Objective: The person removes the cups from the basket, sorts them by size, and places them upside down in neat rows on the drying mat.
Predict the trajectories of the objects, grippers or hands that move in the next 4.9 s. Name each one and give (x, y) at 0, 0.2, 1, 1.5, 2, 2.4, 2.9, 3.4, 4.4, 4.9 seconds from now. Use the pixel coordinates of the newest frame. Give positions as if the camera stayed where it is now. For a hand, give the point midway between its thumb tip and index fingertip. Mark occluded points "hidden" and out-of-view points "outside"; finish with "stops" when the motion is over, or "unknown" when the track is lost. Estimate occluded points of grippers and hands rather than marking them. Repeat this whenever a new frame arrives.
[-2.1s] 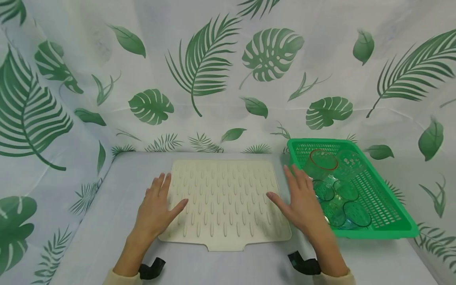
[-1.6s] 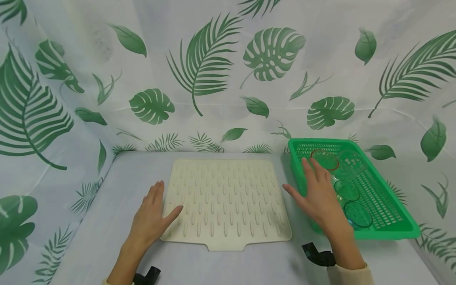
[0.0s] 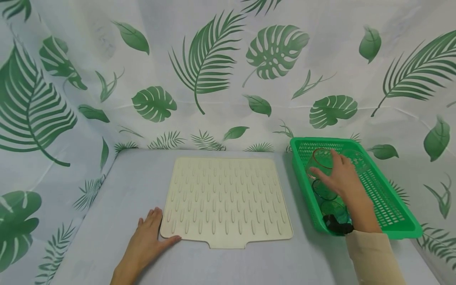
pink transparent cup: (322, 164) (322, 164) (322, 164) (319, 163) (320, 161) (325, 156) (318, 158) (299, 167) (259, 186) (244, 196)
right hand: (329, 158) (331, 159) (330, 158) (328, 159) (332, 153) (341, 144) (330, 149) (311, 160) (271, 181) (255, 190)

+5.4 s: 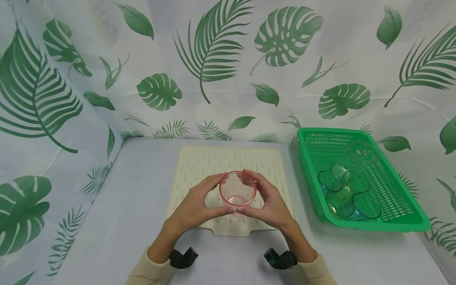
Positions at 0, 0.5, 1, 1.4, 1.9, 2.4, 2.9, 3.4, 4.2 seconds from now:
pink transparent cup: (237, 192) (232, 196) (229, 197) (226, 195) (223, 193) (219, 190) (226, 190) (224, 189) (220, 182)
left hand: (240, 192) (239, 195) (238, 196) (235, 194) (231, 191) (219, 188) (214, 190) (216, 196) (206, 202)
right hand: (247, 190) (242, 196) (242, 196) (234, 199) (225, 207) (238, 198) (247, 191) (249, 180) (239, 168)

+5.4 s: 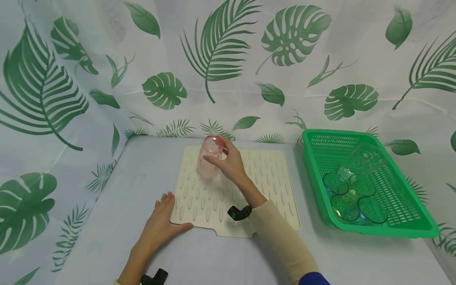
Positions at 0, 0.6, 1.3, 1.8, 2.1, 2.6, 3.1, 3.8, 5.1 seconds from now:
pink transparent cup: (210, 157) (204, 152) (202, 151) stops
right hand: (217, 147) (211, 143) (208, 141) (208, 139) (210, 141) (216, 136) (223, 139) (251, 134) (326, 122)

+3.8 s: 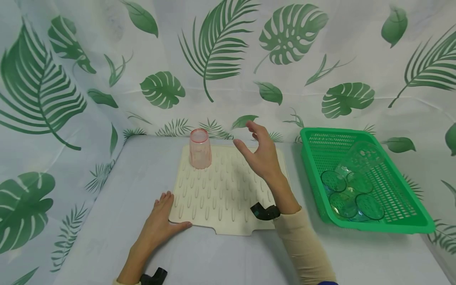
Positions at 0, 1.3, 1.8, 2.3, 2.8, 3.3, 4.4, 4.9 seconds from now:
large clear cup: (358, 160) (358, 160) (358, 160) (358, 160) (358, 160) (357, 158) (361, 156) (368, 147)
right hand: (249, 132) (324, 120) (352, 123) (372, 133) (380, 143) (377, 148) (375, 151) (382, 138)

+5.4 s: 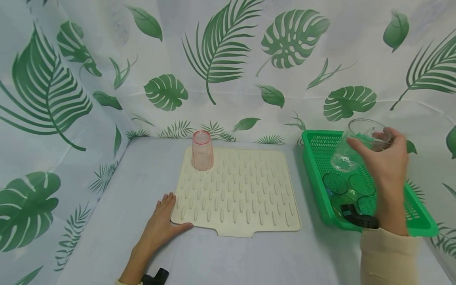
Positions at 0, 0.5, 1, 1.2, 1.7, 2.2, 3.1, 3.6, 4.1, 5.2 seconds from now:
large clear cup: (359, 145) (328, 149) (302, 162) (297, 166) (281, 172) (269, 176) (251, 184) (240, 190) (236, 193) (225, 189)
right hand: (375, 133) (340, 138) (312, 154) (306, 158) (291, 164) (278, 169) (259, 180) (248, 188) (246, 192) (229, 204)

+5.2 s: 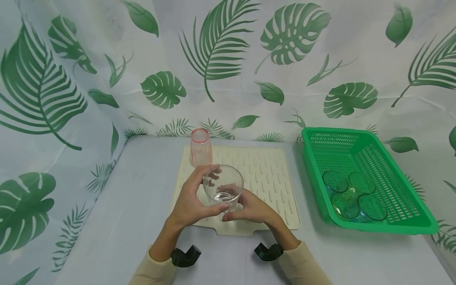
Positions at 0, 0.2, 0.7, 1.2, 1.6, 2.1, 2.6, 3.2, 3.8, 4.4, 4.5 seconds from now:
large clear cup: (224, 188) (221, 187) (225, 181) (238, 179) (240, 182) (255, 177) (255, 165) (247, 157) (238, 153) stops
left hand: (232, 185) (227, 183) (218, 182) (224, 187) (233, 194) (220, 194) (200, 199) (190, 204) stops
right hand: (228, 203) (232, 200) (249, 185) (265, 174) (270, 168) (269, 161) (264, 151) (255, 145) (248, 141) (245, 140) (244, 140)

